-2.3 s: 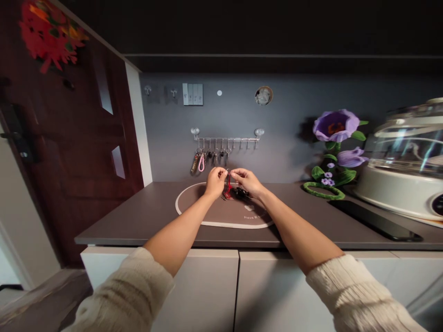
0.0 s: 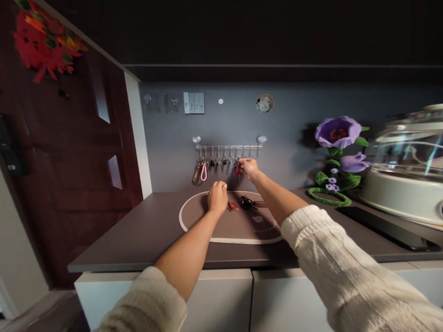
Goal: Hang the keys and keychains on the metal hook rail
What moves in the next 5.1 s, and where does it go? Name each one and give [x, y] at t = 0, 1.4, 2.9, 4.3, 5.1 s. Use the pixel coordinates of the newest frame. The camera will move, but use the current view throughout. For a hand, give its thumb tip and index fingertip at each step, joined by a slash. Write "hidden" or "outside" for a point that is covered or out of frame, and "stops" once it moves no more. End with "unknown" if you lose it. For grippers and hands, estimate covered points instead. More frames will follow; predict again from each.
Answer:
black key bunch with brown strap: [247, 203] [247, 203] [248, 204] [245, 194] [241, 192]
left hand: [224, 185]/[227, 188] [228, 189]/[231, 191] [232, 193]/[234, 196] [245, 194]/[243, 197] [233, 186]/[236, 188]
right hand: [239, 160]/[239, 161] [246, 171]/[246, 172] [245, 196]/[244, 195] [248, 183]/[246, 184] [245, 186]/[244, 184]

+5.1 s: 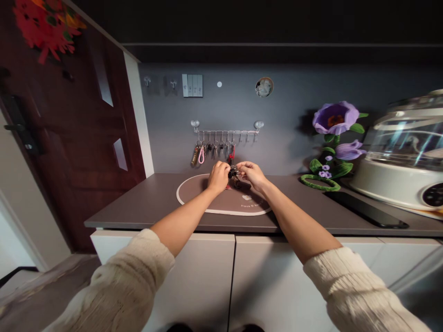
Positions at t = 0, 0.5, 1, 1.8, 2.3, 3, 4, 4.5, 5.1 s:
black key bunch with brown strap: [234, 173] [231, 174] [236, 171] [245, 153] [242, 152] stops
right hand: [238, 168]/[238, 167] [234, 168]/[234, 167] [239, 163]/[240, 165] [247, 140]/[249, 143] [246, 138]/[245, 141] [246, 140]/[245, 142] [248, 144]/[246, 147] [247, 160]/[246, 162] [241, 182]/[237, 181]

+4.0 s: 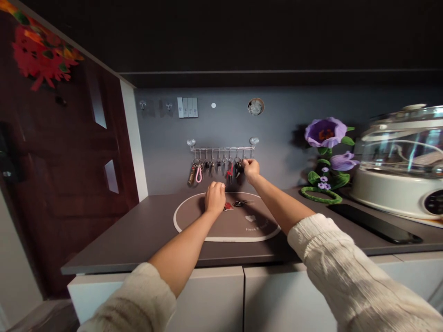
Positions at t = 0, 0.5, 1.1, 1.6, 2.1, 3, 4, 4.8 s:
black-headed keys on ring: [239, 204] [239, 204] [238, 203] [241, 201] [240, 196] [241, 195] [237, 191] [246, 174]
left hand: [222, 185]/[225, 189] [223, 186]/[226, 190] [227, 189]/[228, 193] [229, 191]/[230, 194] [231, 191]/[231, 194] [235, 191]/[236, 190] [233, 186]/[234, 190] [225, 186]/[226, 190]
right hand: [244, 160]/[242, 162] [245, 177]/[244, 178] [241, 200]/[237, 200] [242, 199]/[239, 199] [242, 192]/[241, 194] [243, 182]/[242, 183] [240, 187]/[239, 188] [247, 166]/[250, 169]

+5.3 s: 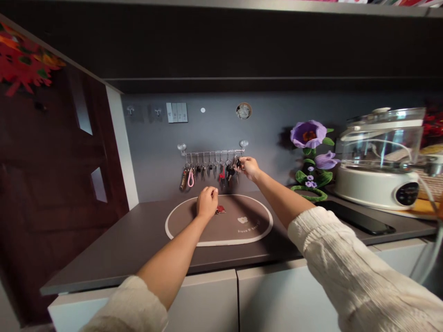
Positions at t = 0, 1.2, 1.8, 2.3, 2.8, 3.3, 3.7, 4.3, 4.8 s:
keys with small red tag: [220, 209] [220, 209] [220, 209] [214, 214] [214, 212] [216, 205] [222, 202] [236, 185] [243, 166]
left hand: [216, 190]/[218, 194] [212, 189]/[215, 193] [209, 194]/[212, 196] [209, 200]/[211, 202] [210, 200]/[213, 202] [214, 199]/[217, 200] [218, 197]/[220, 199] [222, 197]/[225, 201] [224, 195]/[227, 198]
right hand: [239, 161]/[239, 161] [239, 166]/[240, 164] [221, 199]/[218, 197] [219, 212]/[218, 211] [218, 208]/[218, 208] [220, 198]/[221, 199] [224, 192]/[226, 193] [236, 178]/[238, 180] [245, 159]/[246, 161]

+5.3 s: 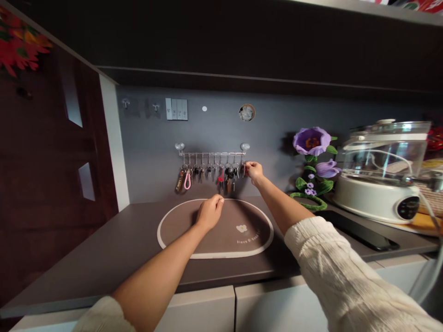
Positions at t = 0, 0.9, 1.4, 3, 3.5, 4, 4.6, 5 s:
keys with red fob and strap: [221, 179] [221, 179] [221, 179] [221, 179] [221, 179] [221, 179] [216, 171] [217, 158]
black key bunch with brown strap: [228, 176] [228, 176] [228, 176] [229, 174] [232, 159] [227, 207] [226, 215] [226, 215]
black-headed keys on ring: [236, 173] [236, 173] [236, 173] [236, 169] [239, 153] hidden hidden hidden
keys with small red tag: [245, 171] [242, 172] [242, 172] [242, 169] [244, 153] hidden hidden hidden
pink loop keychain: [188, 180] [188, 180] [188, 180] hidden [193, 156] [195, 220] [203, 212] [203, 213]
brass and brown keychain: [180, 181] [180, 181] [180, 181] hidden [185, 153] hidden hidden hidden
small black-headed key: [196, 172] [196, 172] [196, 172] hidden [198, 155] hidden hidden hidden
small silver keys: [202, 173] [202, 173] [202, 173] hidden [201, 157] hidden hidden hidden
small dark-headed key: [209, 171] [209, 171] [209, 171] [209, 171] [209, 171] [209, 171] [212, 169] [214, 156]
small silver keys: [215, 173] [215, 173] [215, 173] [215, 173] [215, 173] [215, 173] [214, 169] [218, 156]
left hand: [222, 199]/[224, 203] [217, 200]/[207, 179] [202, 220]/[186, 186] unknown
right hand: [245, 165]/[246, 165] [237, 188]/[246, 173] [232, 216]/[238, 187] [230, 164]/[240, 166] [232, 150]/[241, 151] [223, 198]/[225, 193] [209, 171]/[215, 171] [215, 156]/[216, 158]

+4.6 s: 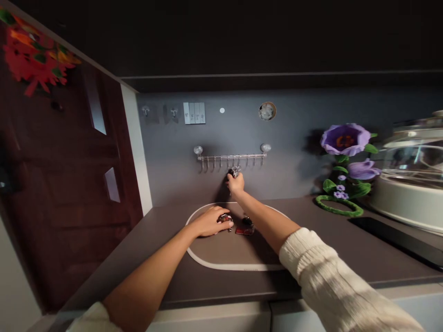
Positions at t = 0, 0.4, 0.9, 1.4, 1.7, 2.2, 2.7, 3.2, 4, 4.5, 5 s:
keys with red fob and strap: [235, 174] [236, 162] [245, 229] hidden hidden hidden hidden hidden hidden hidden hidden
pink loop keychain: [225, 219] [225, 219] [217, 227] stops
small dark-headed key: [230, 172] [234, 160] hidden hidden hidden hidden hidden hidden hidden hidden hidden
small silver keys: [233, 172] [238, 159] hidden hidden hidden hidden hidden hidden hidden hidden hidden
left hand: [231, 223]/[231, 213] [233, 219]/[234, 215] [219, 201]/[215, 202] [212, 189]/[206, 214] [197, 201]/[199, 230] [203, 193]/[200, 220] [220, 202]/[219, 204] [228, 222]/[230, 219] [220, 208]/[226, 205] [216, 203]/[220, 200] [222, 208]/[222, 205]
right hand: [228, 175]/[233, 174] [234, 160]/[235, 162] [245, 204]/[239, 197] [256, 183]/[265, 206] [273, 197]/[275, 224] [264, 192]/[269, 219] [235, 191]/[232, 193] [235, 204]/[230, 204] [227, 208]/[222, 205] [225, 207]/[225, 206] [228, 198]/[227, 198]

